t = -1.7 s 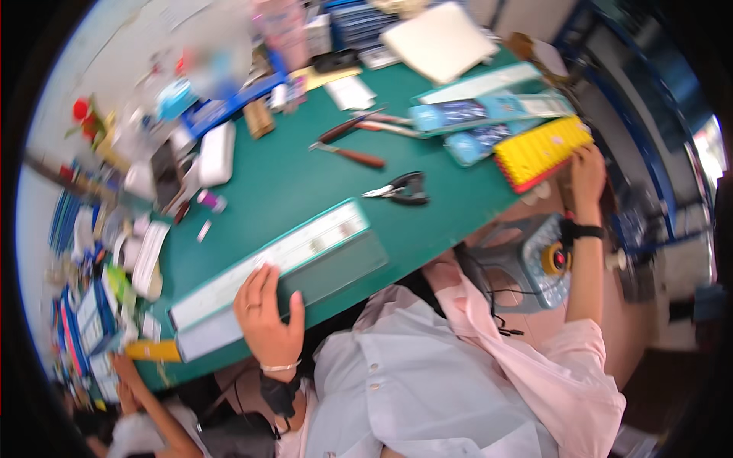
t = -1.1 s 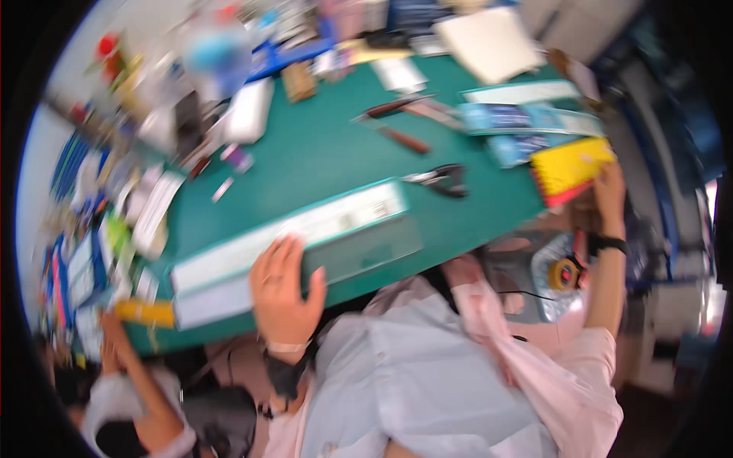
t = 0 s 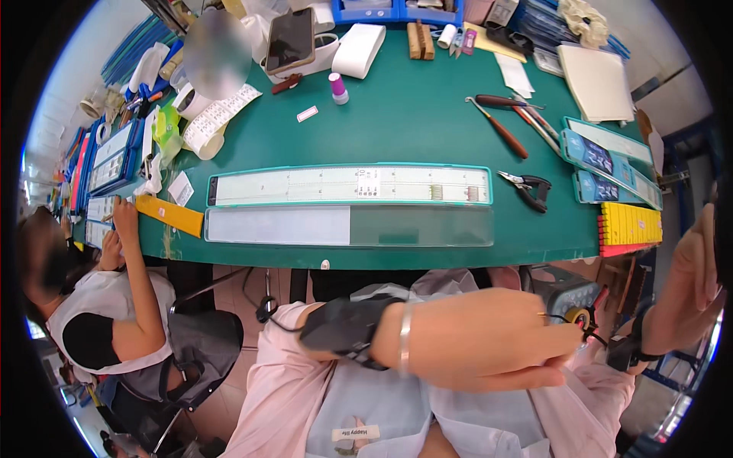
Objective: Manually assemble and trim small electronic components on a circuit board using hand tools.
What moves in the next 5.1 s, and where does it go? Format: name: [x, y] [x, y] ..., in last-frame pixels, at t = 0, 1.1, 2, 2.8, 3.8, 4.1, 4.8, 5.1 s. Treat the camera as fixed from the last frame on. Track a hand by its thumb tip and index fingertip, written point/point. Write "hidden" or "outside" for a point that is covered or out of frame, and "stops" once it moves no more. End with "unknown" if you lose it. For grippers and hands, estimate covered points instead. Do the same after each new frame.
metal hook tool with brown wooden handle: [499, 128] [499, 128] [499, 128] [499, 128] [499, 128] [499, 128] [479, 80] [448, 90]
left hand: [542, 384]/[549, 355] [376, 189]/[378, 195] [397, 224]/[398, 216] [396, 246]/[401, 241] [421, 190]/[414, 196] [410, 213]/[405, 217] [409, 229]/[402, 232] [411, 229]/[408, 230]

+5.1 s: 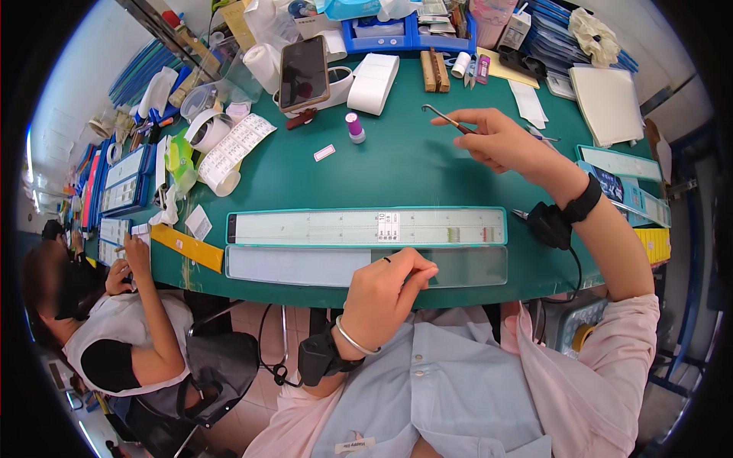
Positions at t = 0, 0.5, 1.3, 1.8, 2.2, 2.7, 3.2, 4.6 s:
metal hook tool with brown wooden handle: [462, 127] [463, 228] [486, 273] [464, 272] [496, 290] [488, 310] [487, 312] [479, 325]
left hand: [428, 271]/[425, 272] [438, 283]/[433, 280] [432, 316]/[438, 298] [439, 326]/[427, 319] [433, 317]/[423, 310] [437, 312]/[436, 306] [431, 310]/[438, 304] [438, 313]/[449, 306]
right hand: [459, 144]/[441, 130] [436, 245]/[422, 241] [462, 291]/[456, 292] [473, 282]/[478, 270] [503, 296]/[503, 290] [493, 297]/[482, 328] [492, 299]/[482, 331] [480, 337]/[484, 331]

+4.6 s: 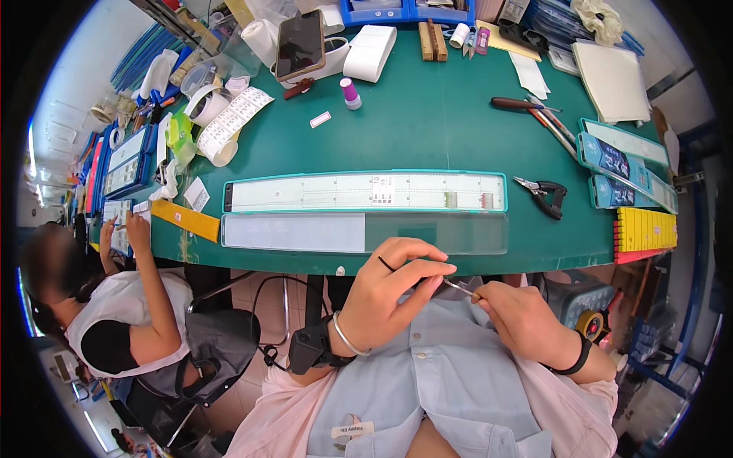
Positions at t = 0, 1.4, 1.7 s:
metal hook tool with brown wooden handle: [479, 297] [513, 208] hidden
right hand: [479, 309]/[484, 302] [523, 222]/[517, 204] [527, 170]/[511, 128]

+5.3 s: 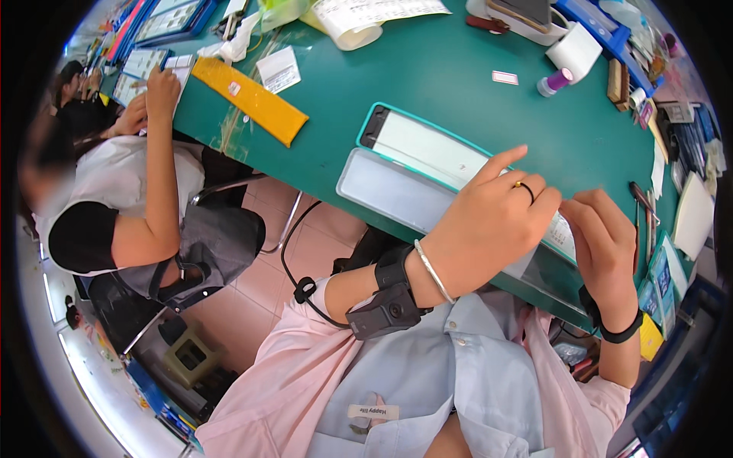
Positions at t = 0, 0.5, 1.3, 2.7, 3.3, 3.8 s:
long teal case with clear lid: [470, 200] [500, 228] [541, 241] stops
left hand: [537, 209]/[552, 190] [574, 232]/[577, 229] [594, 233]/[603, 233] [576, 247]/[586, 244] [557, 276]/[584, 244] [551, 302]/[566, 249]
right hand: [572, 217]/[574, 207] [584, 314]/[616, 285] [615, 292]/[629, 271] [618, 275]/[631, 263] [606, 278]/[626, 274] [607, 275]/[627, 273]

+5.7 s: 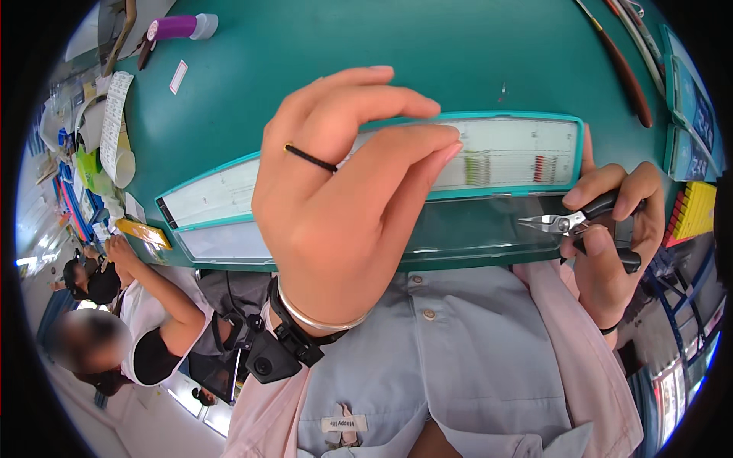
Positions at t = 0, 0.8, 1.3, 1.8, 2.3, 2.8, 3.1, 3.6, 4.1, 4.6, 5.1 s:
small pliers with black handles: [581, 226] [582, 189] [580, 189] [592, 179] [589, 182] [585, 185] [586, 186] [581, 184] [585, 186] [608, 148] [627, 369]
left hand: [424, 145]/[432, 132] [476, 174]/[484, 163] [474, 169]/[475, 153] [479, 242]/[514, 157] [461, 260]/[498, 166] [471, 260]/[492, 171] [467, 260]/[494, 173] [471, 259]/[478, 166] [472, 257]/[478, 165] [468, 246]/[481, 162] [541, 411]/[643, 380]
right hand: [595, 231]/[621, 206] [589, 225]/[623, 168] [582, 212]/[618, 168] [595, 177]/[614, 150] [584, 180]/[621, 171] [587, 176]/[624, 182] [594, 177]/[629, 187] [588, 176]/[623, 188] [590, 177]/[627, 182] [565, 153]/[622, 133] unknown

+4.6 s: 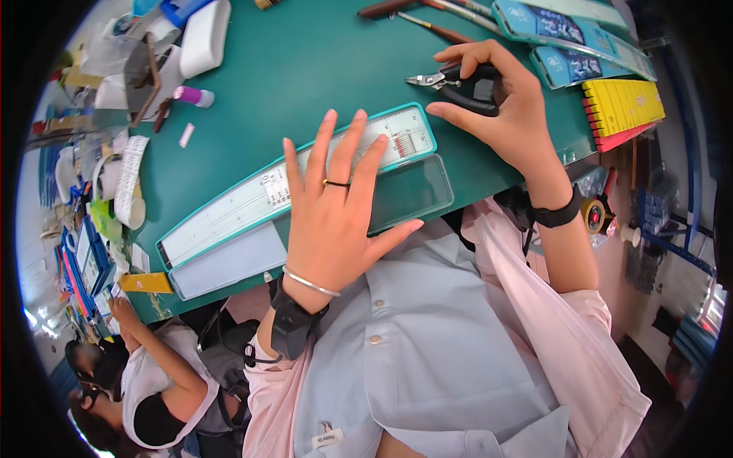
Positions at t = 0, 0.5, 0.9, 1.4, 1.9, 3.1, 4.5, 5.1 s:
left hand: [409, 222]/[381, 141] [549, 334]/[587, 172] [564, 300]/[569, 150] [533, 350]/[594, 181] [520, 363]/[608, 217] [492, 380]/[591, 228] [566, 271]/[518, 151] [569, 277]/[518, 142]

